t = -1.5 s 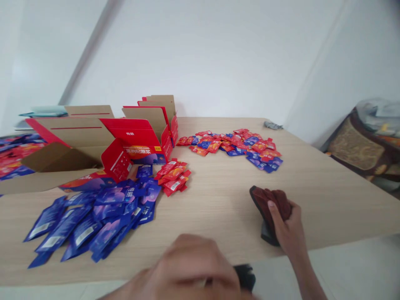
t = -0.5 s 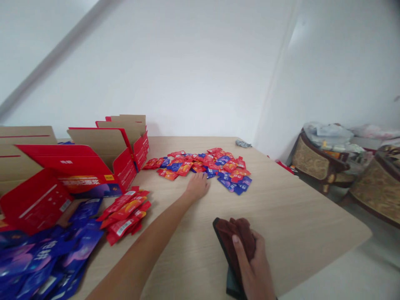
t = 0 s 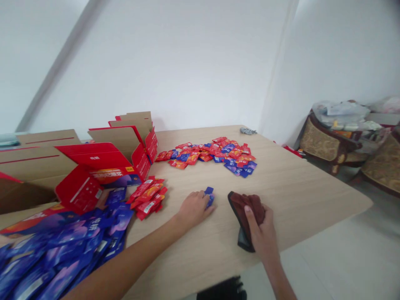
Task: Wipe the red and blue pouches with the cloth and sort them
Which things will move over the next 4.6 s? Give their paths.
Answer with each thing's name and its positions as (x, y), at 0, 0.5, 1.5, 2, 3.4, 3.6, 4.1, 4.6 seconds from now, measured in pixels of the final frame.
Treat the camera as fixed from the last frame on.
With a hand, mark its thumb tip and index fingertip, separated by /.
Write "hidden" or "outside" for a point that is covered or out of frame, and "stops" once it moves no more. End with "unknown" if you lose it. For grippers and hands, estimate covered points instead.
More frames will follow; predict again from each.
dark red and grey cloth: (246, 214) (248, 213) (197, 224) (207, 203) (240, 219) (239, 220) (166, 256) (174, 214)
blue pouch: (208, 197) (197, 245) (185, 254) (187, 246) (174, 241) (173, 244) (172, 228) (167, 249)
left hand: (213, 208)/(208, 202) (192, 295)/(198, 266) (190, 299)/(197, 283) outside/(197, 282) (175, 268)/(171, 243) (170, 288)/(171, 254) outside/(175, 284) outside/(174, 284)
right hand: (249, 208)/(257, 205) (249, 208)/(259, 205) (198, 229)/(201, 215) (208, 205)/(212, 197) (238, 216)/(253, 211) (238, 216)/(252, 211) (169, 257)/(170, 243) (174, 224)/(177, 213)

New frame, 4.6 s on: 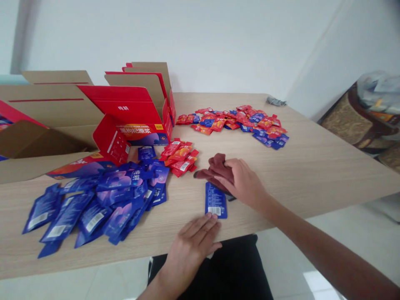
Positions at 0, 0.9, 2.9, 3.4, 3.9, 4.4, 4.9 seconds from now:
dark red and grey cloth: (216, 172) (258, 180) (269, 187) (272, 187) (276, 186) (279, 185) (286, 183)
blue pouch: (216, 200) (214, 198) (132, 194) (136, 189) (135, 185) stops
left hand: (221, 244)/(221, 226) (229, 251)/(227, 216) (128, 208)/(130, 197) (128, 210)/(132, 200) (183, 204)/(173, 229) (269, 164)/(266, 168) (265, 139)/(265, 132)
right hand: (216, 181)/(219, 172) (257, 176)/(269, 168) (266, 182)/(266, 180) unknown

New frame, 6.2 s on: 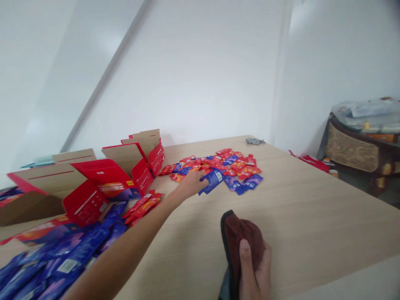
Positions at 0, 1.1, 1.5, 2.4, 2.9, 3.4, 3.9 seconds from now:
dark red and grey cloth: (240, 246) (224, 244) (160, 276) (177, 225) (174, 234) (170, 256) (204, 231)
blue pouch: (211, 180) (166, 271) outside (163, 274) (161, 276) (160, 290) (163, 274)
left hand: (209, 182)/(207, 182) outside outside outside outside outside outside
right hand: (248, 239)/(250, 233) (221, 238)/(235, 231) (160, 283)/(161, 267) (175, 233)/(180, 220) (174, 237)/(178, 225) (170, 259)/(175, 246) (198, 229)/(216, 218)

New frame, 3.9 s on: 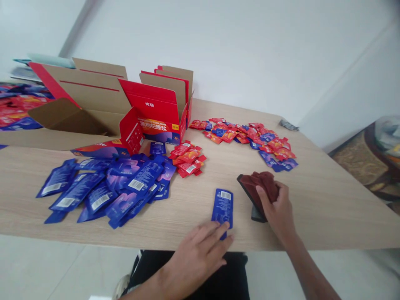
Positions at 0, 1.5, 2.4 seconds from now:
dark red and grey cloth: (258, 190) (276, 200) (236, 181)
left hand: (225, 262)/(233, 238) (240, 250)/(241, 229) (216, 254)/(228, 245)
right hand: (258, 188)/(269, 184) (279, 195)/(285, 197) (236, 185)/(240, 177)

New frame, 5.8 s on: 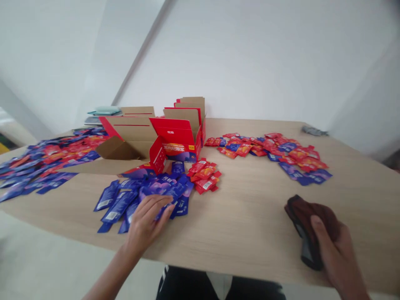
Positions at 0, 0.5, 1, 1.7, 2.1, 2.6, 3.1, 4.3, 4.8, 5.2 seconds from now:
dark red and grey cloth: hidden (332, 228) (336, 234) (300, 229) (280, 226) (279, 192) (276, 190) (324, 228) (324, 228) (311, 225)
blue pouch: (291, 171) (291, 171) (297, 170) (275, 222) (267, 236) (270, 225) (268, 226) (247, 239) (248, 226) (246, 230)
left hand: (171, 207)/(173, 202) (279, 195)/(272, 192) (308, 189)/(303, 177) (279, 284)/(284, 250) (262, 274)/(275, 261) (262, 275)/(274, 263) (261, 272)/(275, 263) (245, 210)/(247, 207) (263, 257)/(260, 230) (250, 281)/(261, 267)

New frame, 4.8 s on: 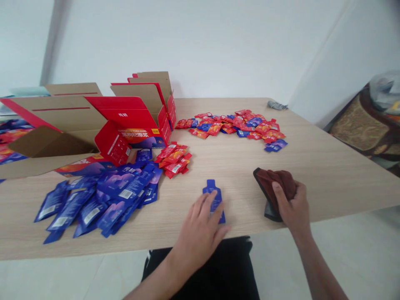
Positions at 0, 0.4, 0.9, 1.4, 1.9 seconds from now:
dark red and grey cloth: (274, 188) (264, 188) (212, 182) (211, 200) (252, 176)
blue pouch: (214, 201) (213, 204) (210, 208) (209, 220) (210, 204)
left hand: (226, 224)/(224, 202) (215, 246)/(224, 232) (212, 246)/(221, 233) (212, 246)/(220, 234) (214, 215)/(215, 206)
right hand: (274, 184)/(287, 183) (259, 186)/(273, 180) (212, 187)/(214, 177) (211, 206)/(213, 196) (251, 174)/(265, 167)

